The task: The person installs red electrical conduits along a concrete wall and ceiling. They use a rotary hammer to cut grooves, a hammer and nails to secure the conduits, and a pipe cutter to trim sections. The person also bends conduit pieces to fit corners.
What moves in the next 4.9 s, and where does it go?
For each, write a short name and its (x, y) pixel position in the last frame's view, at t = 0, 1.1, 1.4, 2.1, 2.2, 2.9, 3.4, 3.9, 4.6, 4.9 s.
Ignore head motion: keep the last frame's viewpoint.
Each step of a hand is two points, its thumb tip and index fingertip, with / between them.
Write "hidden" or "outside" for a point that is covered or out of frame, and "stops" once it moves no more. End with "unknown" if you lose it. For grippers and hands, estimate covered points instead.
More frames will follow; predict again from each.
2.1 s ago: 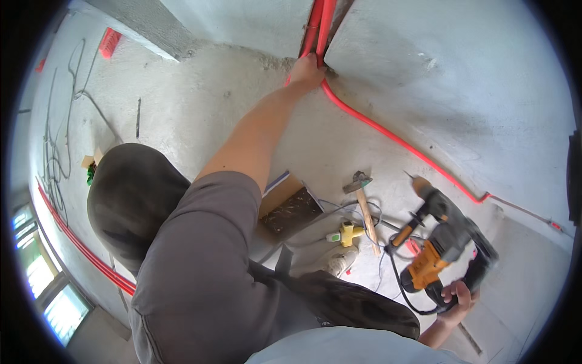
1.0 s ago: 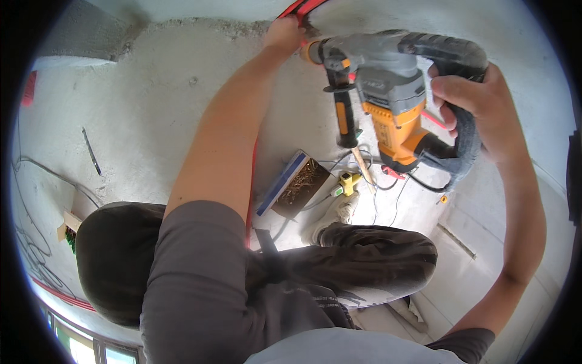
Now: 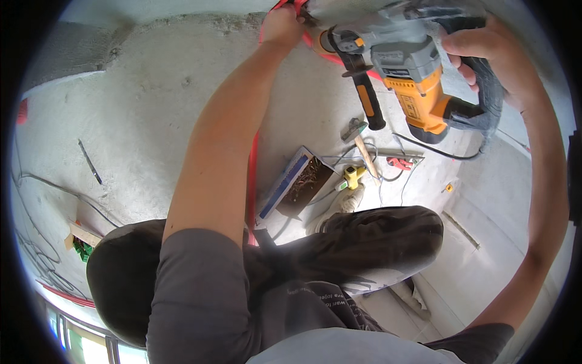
orange and gray rotary hammer: (411, 68) (448, 95) (434, 93) (453, 103) (461, 115) (501, 147) (472, 154) (460, 144) (459, 138) (454, 137)
long bent red conduit: (336, 60) (446, 112) hidden hidden hidden (441, 111) (359, 69) (359, 67) (363, 70) (357, 69)
left hand: (301, 19)/(291, 16) (296, 17)/(282, 14) (290, 21)/(279, 17) (292, 16)/(280, 12) (291, 17)/(280, 12) (288, 15)/(275, 11) (288, 16)/(277, 12) (286, 13)/(275, 11) (296, 13)/(283, 7) (290, 15)/(281, 12)
right hand: (449, 45)/(443, 29) (440, 54)/(430, 58) (430, 62)/(423, 61) (409, 56)/(404, 61) (402, 62)/(405, 67) (473, 94)/(465, 100) (495, 154)/(493, 155) (484, 140)/(482, 142) (480, 130)/(480, 132) (476, 131)/(475, 134)

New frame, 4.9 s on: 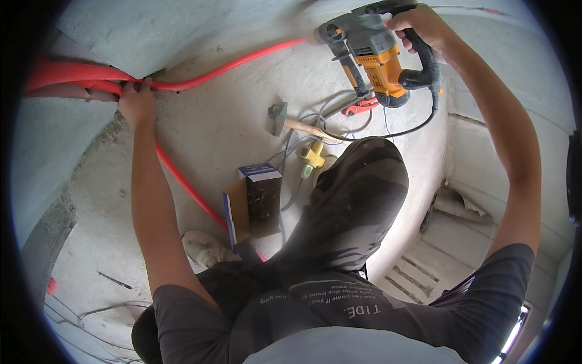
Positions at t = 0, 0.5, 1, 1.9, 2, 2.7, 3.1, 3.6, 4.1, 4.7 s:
orange and gray rotary hammer: (375, 50) (374, 50) (370, 53) (395, 58) (396, 62) (406, 148) (389, 173) (405, 163) stops
long bent red conduit: (241, 61) (238, 62) (239, 61) (230, 55) (232, 58) (235, 47) (204, 55) (169, 77) (248, 44) (248, 44)
left hand: (148, 78)/(142, 80) (146, 79)/(134, 81) (143, 79)/(131, 81) (137, 82)/(130, 88) (136, 83)/(128, 89) (133, 79)/(122, 83) (129, 81)/(123, 84) (142, 92)/(132, 88) (273, 152)/(272, 142) (267, 116)/(272, 103)
right hand: (394, 26)/(396, 29) (393, 23)/(393, 23) (386, 23)/(387, 25) (411, 41)/(411, 43) (411, 44)/(411, 45) (424, 161)/(423, 163) (380, 197)/(380, 196) (332, 161)/(331, 158) (339, 139)/(338, 137) (385, 90)/(382, 85)

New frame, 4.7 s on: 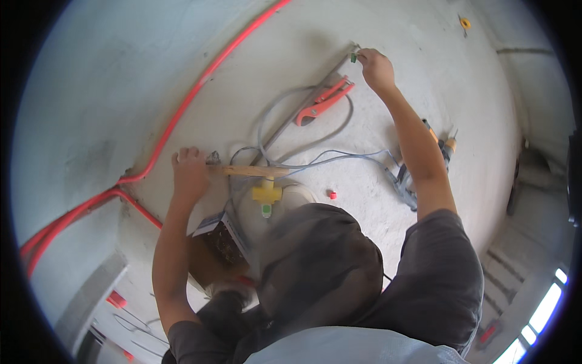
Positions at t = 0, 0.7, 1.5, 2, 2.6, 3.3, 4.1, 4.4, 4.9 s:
wooden-handled hammer: (243, 170) (243, 170) (243, 170) (243, 170) (213, 161) (251, 115) (249, 80) (240, 85) (249, 79)
long bent red conduit: (197, 88) (197, 88) (197, 88) (197, 88) (197, 88) (197, 88) (195, 104) (197, 102) (205, 85)
green plastic wall plug: (354, 56) (185, 181) (184, 197) (190, 196) (184, 188) (185, 116) (213, 82) hidden hidden
green plastic wall plug: (354, 56) (190, 177) (187, 195) (194, 195) (202, 196) stops
green plastic wall plug: (354, 56) (188, 178) (186, 196) (188, 197) (190, 199) hidden hidden hidden hidden
left hand: (206, 169)/(205, 156) (178, 181)/(181, 179) (180, 201)/(181, 198) (185, 203)/(184, 200) (177, 205)/(169, 201) (188, 116)/(185, 109) (213, 81)/(212, 75) (216, 82)/(210, 72) (202, 90)/(200, 80)
right hand: (359, 61)/(353, 56) (180, 176)/(187, 175) (182, 198)/(184, 193) (189, 201)/(192, 196) (233, 166)/(222, 152) (255, 140)/(254, 125) (263, 112)/(264, 92) (257, 112)/(257, 95) (254, 116)/(255, 93)

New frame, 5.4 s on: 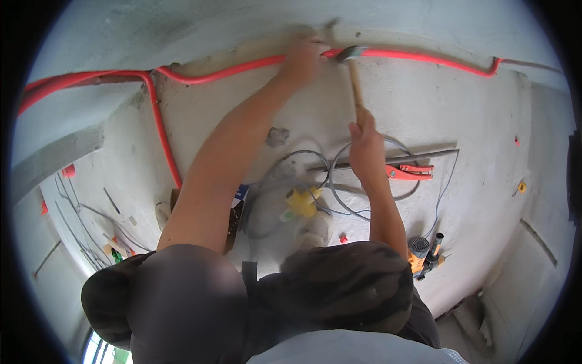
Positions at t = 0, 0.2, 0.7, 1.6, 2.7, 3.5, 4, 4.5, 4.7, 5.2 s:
wooden-handled hammer: (356, 89) (357, 90) (317, 101) (215, 106) (201, 97) (209, 106) (187, 102) (180, 102) (187, 98) (184, 94)
green plastic wall plug: hidden hidden hidden (197, 81) (188, 89) (192, 84) (192, 83) hidden hidden hidden
left hand: (322, 57)/(327, 46) (319, 56)/(326, 47) (221, 151)/(231, 148) (191, 84)/(188, 81) (183, 92)/(183, 90) (190, 85)/(188, 81) (188, 85)/(182, 75) (167, 73)/(162, 60) (171, 70)/(171, 61) (162, 66)/(165, 61)
right hand: (354, 128)/(366, 112) (356, 128)/(365, 118) (317, 134)/(320, 122) (251, 131)/(253, 113) (238, 123)/(241, 101) (241, 133)/(246, 114) (229, 120)/(227, 99) (226, 116)/(223, 97) (231, 116)/(230, 99) (227, 106)/(226, 89)

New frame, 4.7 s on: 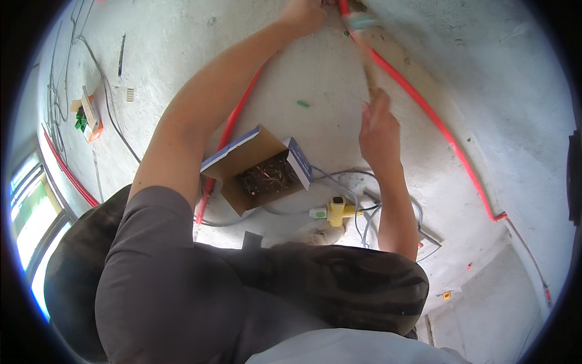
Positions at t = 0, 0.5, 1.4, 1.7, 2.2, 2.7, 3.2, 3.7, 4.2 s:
wooden-handled hammer: (368, 62) (372, 55) (388, 110) (383, 146) (394, 167) (411, 171) (423, 190) stops
brass hook nail: hidden hidden hidden hidden (295, 176) (381, 121) (415, 121) (446, 127) (443, 132)
left hand: outside outside (284, 179)/(291, 169) (260, 186)/(269, 177) (292, 179)/(307, 176) (382, 124)/(387, 121) (423, 124)/(420, 119) (447, 137)/(452, 133) (447, 137)/(452, 136)
right hand: (363, 106)/(375, 93) (370, 96)/(381, 83) (375, 143)/(382, 137) (373, 181)/(378, 175) (378, 195)/(382, 188) (387, 191)/(390, 185) (403, 197)/(403, 191) stops

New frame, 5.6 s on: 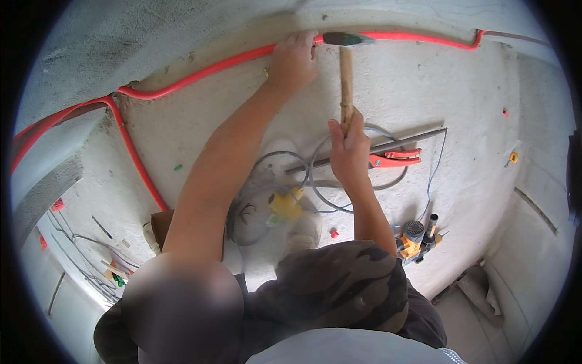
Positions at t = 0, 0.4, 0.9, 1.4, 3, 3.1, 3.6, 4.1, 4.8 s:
wooden-handled hammer: (346, 86) (367, 81) (336, 81) (370, 74) (410, 66) (412, 68) (416, 72) (427, 72) (427, 74)
long bent red conduit: (268, 50) (250, 55) (246, 58) (246, 58) (365, 41) (368, 43) (369, 43) (425, 42) (339, 41)
brass hook nail: (267, 114) (267, 114) (267, 114) (267, 114) (427, 42) (428, 44) (426, 45) (425, 42) (405, 41)
left hand: (311, 46)/(316, 32) (293, 47)/(297, 33) (293, 51)/(295, 39) (294, 52)/(298, 39) (408, 31)/(409, 30) (409, 32)/(410, 30) (408, 33)/(414, 34) (411, 29)/(423, 21) (392, 37)/(400, 31)
right hand: (332, 122)/(344, 108) (344, 123)/(359, 105) (339, 121)/(352, 103) (347, 114)/(364, 98) (395, 74)/(394, 75) (396, 75)/(395, 76) (398, 77)/(397, 80) (413, 99)/(423, 94) (415, 98)/(424, 95)

